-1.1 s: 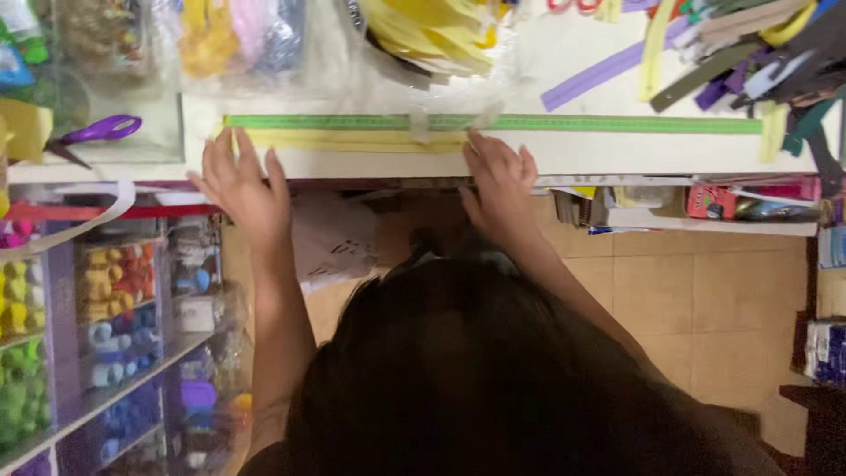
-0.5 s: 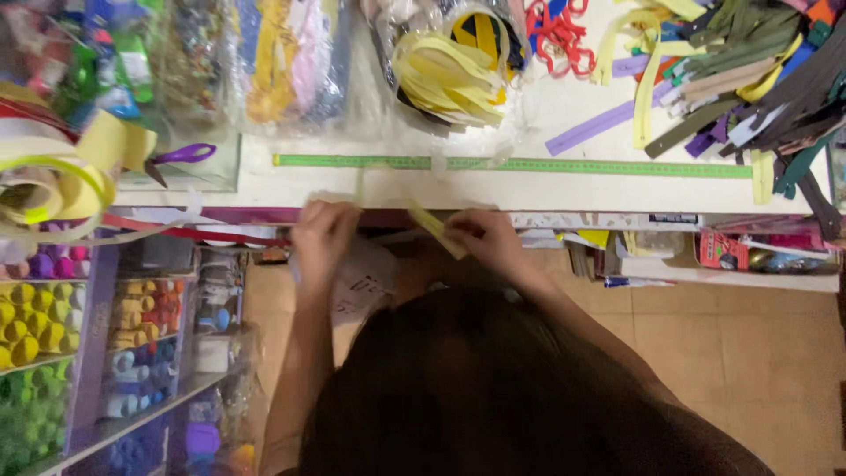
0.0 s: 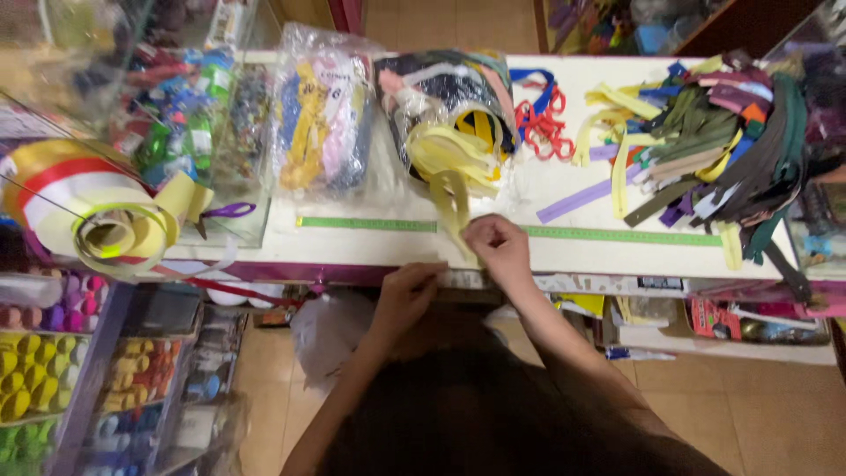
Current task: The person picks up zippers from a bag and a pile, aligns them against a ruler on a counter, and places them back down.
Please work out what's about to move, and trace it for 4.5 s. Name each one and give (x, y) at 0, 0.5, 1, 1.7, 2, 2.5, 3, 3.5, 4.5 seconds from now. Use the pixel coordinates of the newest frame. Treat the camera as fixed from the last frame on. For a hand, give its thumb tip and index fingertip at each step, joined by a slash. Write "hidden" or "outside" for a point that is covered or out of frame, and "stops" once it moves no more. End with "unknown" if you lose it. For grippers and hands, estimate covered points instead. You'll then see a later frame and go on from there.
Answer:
pale yellow zipper: (446, 182) (446, 150) hidden hidden hidden hidden hidden hidden hidden
pale yellow zipper: (621, 161) (621, 161) (619, 163) (485, 231) (440, 246) (400, 256) (401, 245) (400, 254) (391, 241)
left hand: (442, 278)/(446, 273) (458, 288)/(465, 282) (521, 265)/(529, 268) (467, 212)/(465, 211) (382, 227)/(383, 222) (335, 249)/(324, 246) (336, 237)/(323, 242) (327, 250)/(333, 247) (345, 249)/(315, 233)
right hand: (466, 236)/(469, 228) (487, 181)/(482, 175) (611, 200)/(617, 187) (551, 267)/(542, 265) (526, 267)/(520, 263) (485, 252)/(481, 251) (490, 249)/(485, 254) (483, 257)/(482, 272) (475, 268)/(470, 253)

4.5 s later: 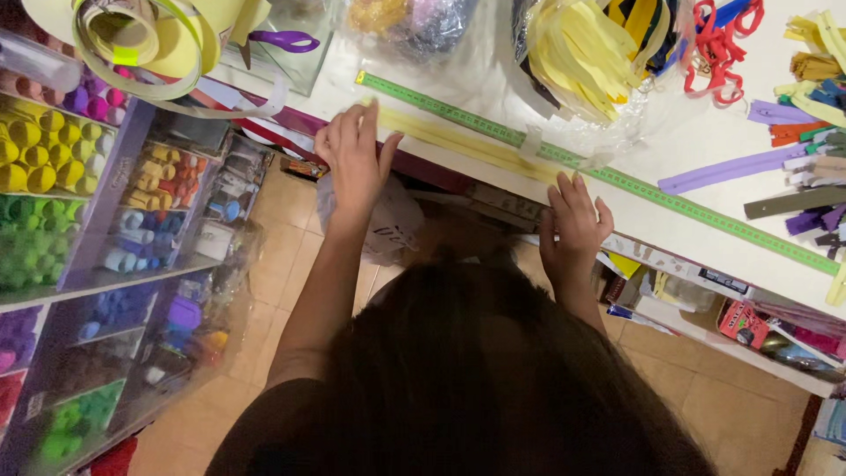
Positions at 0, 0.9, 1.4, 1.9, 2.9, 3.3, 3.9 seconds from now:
pale yellow zipper: (463, 143) (461, 135) (462, 138) (463, 129) (515, 143) (598, 125) (575, 54)
left hand: (403, 133)/(373, 101) (398, 125)/(381, 102) (401, 130)/(382, 106) (393, 118)/(367, 88) (523, 186)/(523, 186) (592, 157)/(592, 159) (576, 181)/(587, 176)
right hand: (545, 207)/(549, 188) (543, 208)/(548, 187) (547, 213)/(548, 187) (538, 216)/(552, 177) (553, 182)/(559, 177) (587, 170)/(602, 157) (615, 83)/(610, 69)

